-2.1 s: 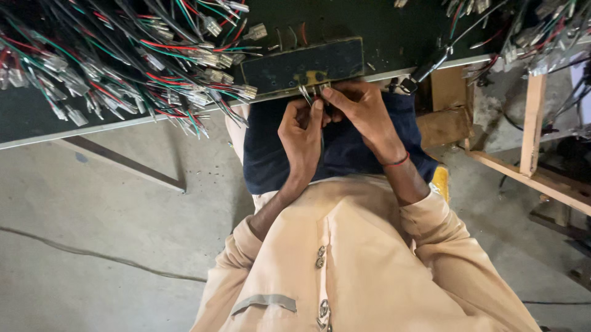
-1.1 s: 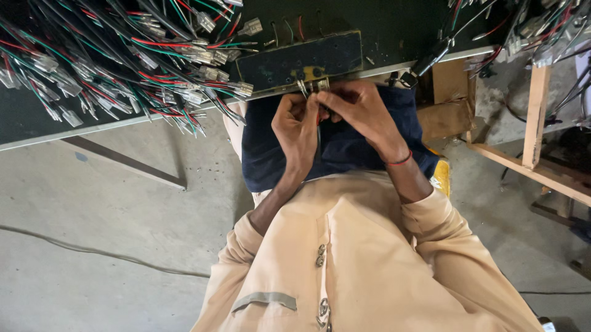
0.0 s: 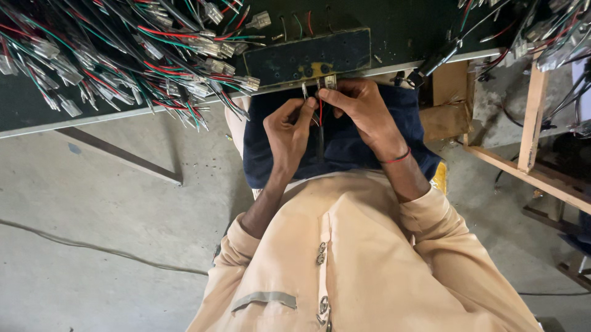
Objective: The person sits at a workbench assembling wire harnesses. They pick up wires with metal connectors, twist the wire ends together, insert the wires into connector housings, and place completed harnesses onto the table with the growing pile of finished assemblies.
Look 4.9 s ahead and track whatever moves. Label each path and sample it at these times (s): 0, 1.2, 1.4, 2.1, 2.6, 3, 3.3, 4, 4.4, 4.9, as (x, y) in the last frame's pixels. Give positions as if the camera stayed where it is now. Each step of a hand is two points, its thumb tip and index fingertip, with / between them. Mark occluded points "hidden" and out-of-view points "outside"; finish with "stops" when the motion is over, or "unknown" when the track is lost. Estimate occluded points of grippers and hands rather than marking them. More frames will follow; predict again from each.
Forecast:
black cable harness with key switch and coloured wires: (321, 131) (318, 130) (316, 131) (314, 132) (312, 133) (308, 133) (311, 133) (299, 150) (296, 148) (282, 141)
left hand: (312, 101)/(314, 106) (302, 93)/(305, 99) (293, 94)/(294, 97) (293, 100)/(292, 113) (293, 94)/(295, 104) (297, 92)/(299, 102) (297, 92)/(304, 96) (387, 142)/(382, 127) (378, 162)/(374, 154) (373, 161)/(371, 147)
right hand: (323, 92)/(320, 96) (314, 99)/(311, 102) (307, 99)/(307, 98) (307, 96)/(306, 91) (309, 96)/(308, 89) (324, 98)/(307, 99) (331, 118)/(307, 107) (396, 127)/(399, 131) (384, 104)/(383, 104) (239, 93)/(269, 94)

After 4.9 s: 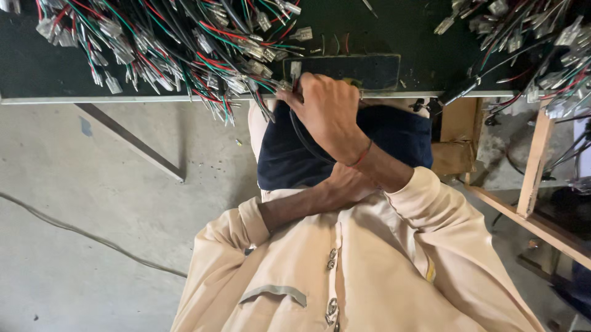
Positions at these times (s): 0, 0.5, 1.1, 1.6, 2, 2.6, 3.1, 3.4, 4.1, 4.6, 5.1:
black cable harness with key switch and coloured wires: (307, 143) (325, 138) (327, 139) (333, 128) (337, 126) (333, 125) (337, 125) (335, 126) (333, 125) (337, 121) (338, 125)
left hand: (387, 175)/(387, 162) (374, 181)/(376, 181) (371, 193)/(376, 177) (330, 116)/(328, 115) (332, 117)/(332, 116) (327, 114)/(326, 107) (334, 114)/(332, 113) (328, 109)/(327, 108) (324, 105)/(324, 110) (331, 102)/(335, 107) (330, 103)/(332, 106)
right hand: (279, 92)/(305, 97) (353, 100)/(354, 96) (357, 112)/(350, 112) (350, 122)/(342, 120) (350, 116)/(343, 114) (345, 109)/(341, 106) (342, 109)/(338, 109) (340, 109)/(337, 115) (341, 102)/(338, 113) (349, 96)/(341, 107) (359, 97)/(348, 109)

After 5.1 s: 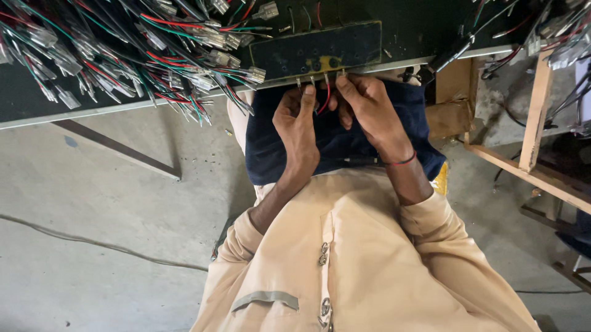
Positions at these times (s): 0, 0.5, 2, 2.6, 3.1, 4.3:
black cable harness with key switch and coloured wires: (320, 113) (323, 111) (343, 158) (335, 147) (336, 150) (358, 117)
left hand: (309, 88)/(311, 91) (312, 91)/(316, 92) (343, 159)/(330, 133) (424, 155)/(408, 148) (423, 159)/(409, 150) (404, 133)/(423, 102)
right hand: (339, 79)/(329, 94) (345, 73)/(334, 96) (417, 158)/(420, 148) (453, 158)/(448, 142) (441, 159)/(450, 157) (451, 108)/(439, 99)

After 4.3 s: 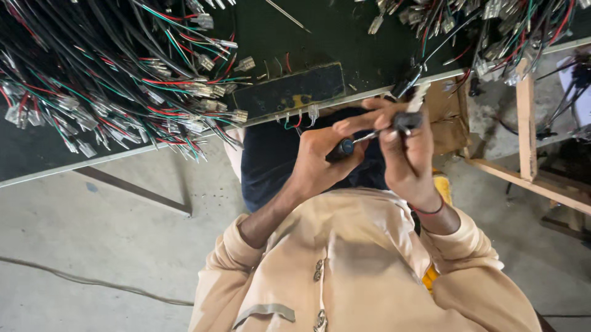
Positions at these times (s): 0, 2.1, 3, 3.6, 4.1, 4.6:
black cable harness with coloured wires and clear connectors: hidden hidden (337, 143) (322, 155) (315, 159) (306, 150)
left hand: (360, 153)/(368, 126) (335, 165)/(363, 149) (325, 148)/(326, 141) (328, 155)/(336, 162) (310, 153)/(321, 155) (308, 153)/(312, 149)
right hand: (376, 131)/(370, 123) outside (374, 183)/(371, 173) (336, 142)/(331, 142) (340, 129)/(333, 135) (330, 137)/(321, 133)

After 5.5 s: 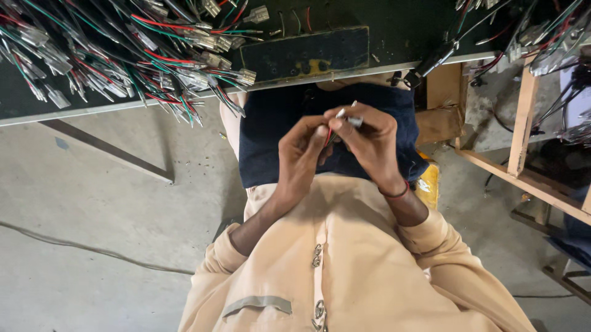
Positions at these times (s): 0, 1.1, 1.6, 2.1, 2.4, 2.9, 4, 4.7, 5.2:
black cable harness with coloured wires and clear connectors: (330, 136) (330, 125) (326, 121) (338, 122) (331, 137) (325, 117) (325, 117) (316, 108) (312, 116)
left hand: (329, 132)/(333, 120) (322, 120)/(325, 115) (323, 120)/(323, 116) (333, 122)/(333, 117) (326, 118)/(338, 111) (317, 117)/(332, 103) (317, 113)/(326, 105) (311, 111)/(297, 85) (304, 105)/(310, 105)
right hand: (335, 120)/(332, 114) (353, 108)/(350, 110) (354, 102)/(350, 109) (350, 98)/(344, 104) (327, 119)/(328, 114) (338, 109)/(341, 92) (339, 101)/(340, 96) (333, 99)/(327, 87) (333, 91)/(330, 91)

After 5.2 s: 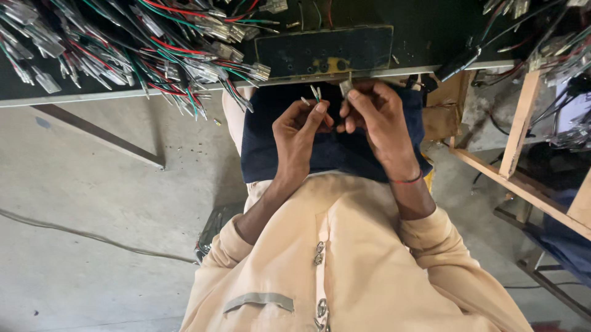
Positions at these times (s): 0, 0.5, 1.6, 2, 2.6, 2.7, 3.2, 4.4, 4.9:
black cable harness with coloured wires and clear connectors: (328, 118) (330, 116) (341, 106) (344, 104) (343, 107) (343, 108) (345, 108) (331, 119) (317, 115)
left hand: (321, 106)/(326, 106) (324, 105)/(327, 103) (336, 92)/(332, 92) (338, 89)/(332, 96) (338, 89)/(334, 98) (337, 89)/(335, 97) (339, 88)/(338, 93) (325, 106)/(326, 104) (306, 113)/(310, 115)
right hand: (353, 93)/(348, 93) (351, 93)/(348, 88) (357, 87)/(348, 92) (359, 88)/(347, 91) (358, 95)/(345, 98) (358, 94)/(344, 98) (358, 92)/(346, 94) (337, 82)/(332, 95) (333, 77)/(327, 88)

